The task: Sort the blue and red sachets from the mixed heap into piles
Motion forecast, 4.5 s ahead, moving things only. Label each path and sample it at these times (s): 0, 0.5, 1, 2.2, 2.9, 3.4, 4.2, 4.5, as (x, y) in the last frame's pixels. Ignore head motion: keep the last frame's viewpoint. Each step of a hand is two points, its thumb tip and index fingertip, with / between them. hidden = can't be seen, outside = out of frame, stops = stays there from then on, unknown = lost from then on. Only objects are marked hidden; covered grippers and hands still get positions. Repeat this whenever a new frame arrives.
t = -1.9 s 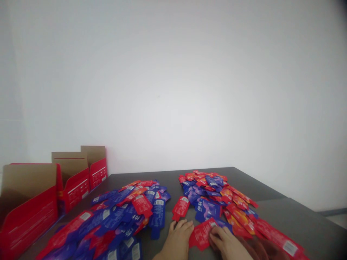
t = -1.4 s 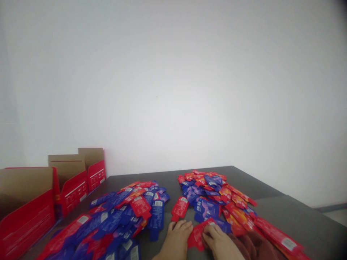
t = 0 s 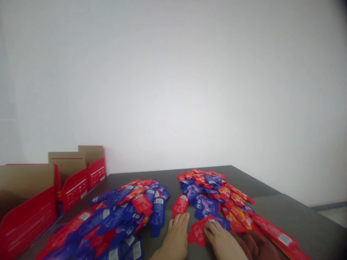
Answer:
brown cloth: (255, 246) (254, 240) (258, 245) hidden (255, 247) (248, 245) (249, 242) (251, 246)
red sachet: (201, 230) (203, 235) (147, 199) (131, 207) stops
red sachet: (181, 205) (181, 205) (181, 205) (193, 210) (200, 231) (203, 223) (198, 225) (203, 222)
left hand: (183, 240)/(189, 216) (206, 249)/(203, 224) (157, 208)/(160, 197) (184, 215)/(186, 216) (184, 229)/(191, 217) stops
right hand: (216, 237)/(203, 231) (213, 237)/(203, 238) (213, 237)/(207, 241) unknown

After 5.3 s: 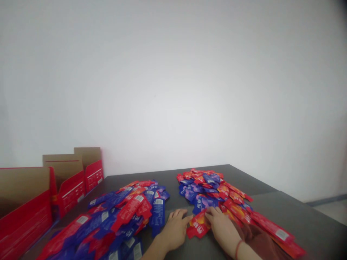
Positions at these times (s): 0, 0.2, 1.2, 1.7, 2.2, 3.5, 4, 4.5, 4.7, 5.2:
brown cloth: (256, 241) (243, 238) (263, 242) (253, 243) (255, 244) (238, 237) (233, 237) (260, 238) stops
red sachet: (201, 223) (194, 224) (201, 218) (196, 228) (199, 227) (187, 239) (182, 238) (203, 235) (202, 235) (134, 195)
blue sachet: hidden hidden hidden hidden hidden (202, 214) (202, 214) (202, 214) (202, 214) (204, 230)
left hand: (183, 228)/(194, 218) (182, 229)/(193, 218) (190, 215)/(192, 216) (184, 229)/(190, 221) (188, 230)/(198, 228) (183, 239)/(188, 214) (182, 238)/(188, 214) (198, 247)/(193, 216) (200, 256)/(194, 225) (137, 190)/(138, 188)
right hand: (211, 219)/(203, 220) (196, 221)/(191, 225) (221, 208)/(212, 201) (205, 232)/(199, 232) (210, 230)/(204, 233) (190, 238)/(184, 239) (191, 237)/(183, 238) (216, 225)/(212, 220) (216, 228)/(211, 218) (214, 238)/(206, 226)

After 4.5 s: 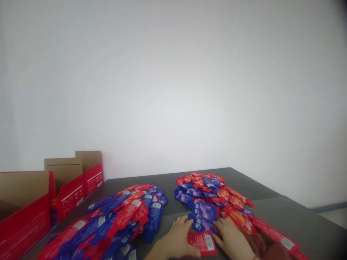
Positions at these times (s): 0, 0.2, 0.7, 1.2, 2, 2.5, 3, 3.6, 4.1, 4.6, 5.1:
brown cloth: (263, 247) (262, 247) (262, 247) (268, 250) (242, 245) (239, 244) (238, 245) (247, 247) (253, 246) (260, 246) (254, 243)
red sachet: (202, 243) (201, 243) (132, 200) (127, 214) stops
blue sachet: (201, 223) (201, 223) (201, 237) (206, 236) (187, 235) hidden hidden (193, 236) (198, 240) (204, 239) (193, 231)
left hand: (197, 256)/(192, 221) outside/(194, 231) (136, 194)/(137, 191) (197, 246)/(196, 233) (181, 243)/(192, 224) (184, 243)/(194, 240) (180, 242)/(193, 218) (185, 242)/(195, 220) (188, 240)/(195, 222) (192, 251)/(195, 237) (185, 234)/(189, 218)
right hand: (216, 232)/(213, 226) (216, 235)/(211, 225) (213, 246)/(206, 233) (219, 222)/(216, 223) (198, 246)/(190, 247) (195, 246)/(188, 248) (191, 240)/(187, 245) (206, 237)/(199, 242) (217, 238)/(207, 236) (221, 229)/(216, 232) (208, 224)/(203, 223)

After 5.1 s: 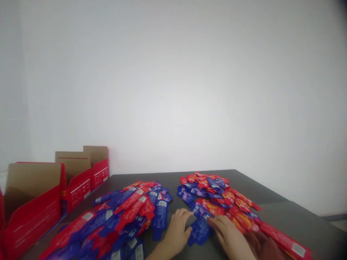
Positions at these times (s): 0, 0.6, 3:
brown cloth: (262, 247) (252, 246) (248, 242)
left hand: (189, 233)/(194, 217) (194, 242)/(197, 224) (193, 243)/(197, 243)
right hand: (214, 224)/(208, 223) (210, 237)/(204, 243) (200, 228)/(198, 220)

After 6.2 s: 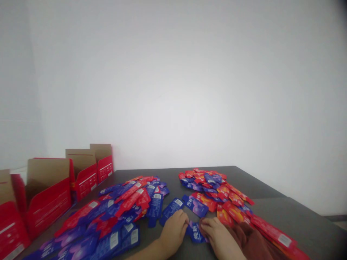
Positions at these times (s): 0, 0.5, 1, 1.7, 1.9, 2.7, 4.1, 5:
brown cloth: (249, 240) (238, 241) (236, 240) (245, 239) (251, 241) (240, 239) (243, 244) hidden
blue sachet: (196, 232) (190, 230) (190, 231) (193, 232) (195, 232) (191, 237) (188, 238) hidden
blue sachet: (196, 206) (196, 206) (196, 206) (196, 206) (196, 206) (196, 206) (196, 206) (181, 193)
left hand: (186, 226)/(190, 228) (179, 241)/(189, 232) (179, 242)/(188, 219) (187, 248)/(192, 230) (188, 247)/(189, 238) (182, 243)/(190, 222) (178, 240)/(189, 228) (173, 207)/(176, 203)
right hand: (208, 233)/(199, 229) (190, 243)/(188, 231) (201, 240)/(189, 233) (208, 232)/(195, 225) (217, 239)/(203, 232) (204, 238)/(193, 233) (196, 238)/(188, 236) unknown

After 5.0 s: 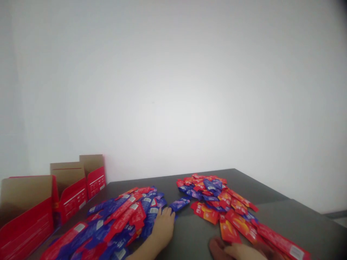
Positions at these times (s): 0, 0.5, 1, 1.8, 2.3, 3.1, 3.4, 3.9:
blue sachet: (179, 204) (173, 201) (162, 218) stops
blue sachet: hidden hidden hidden (201, 248) (201, 250) (191, 242) (200, 250) (199, 251)
left hand: (171, 223)/(176, 217) (187, 207)/(185, 199) (194, 214)/(195, 215) outside/(187, 228) outside/(188, 228) (187, 259)/(190, 232) outside/(194, 240) outside/(194, 242)

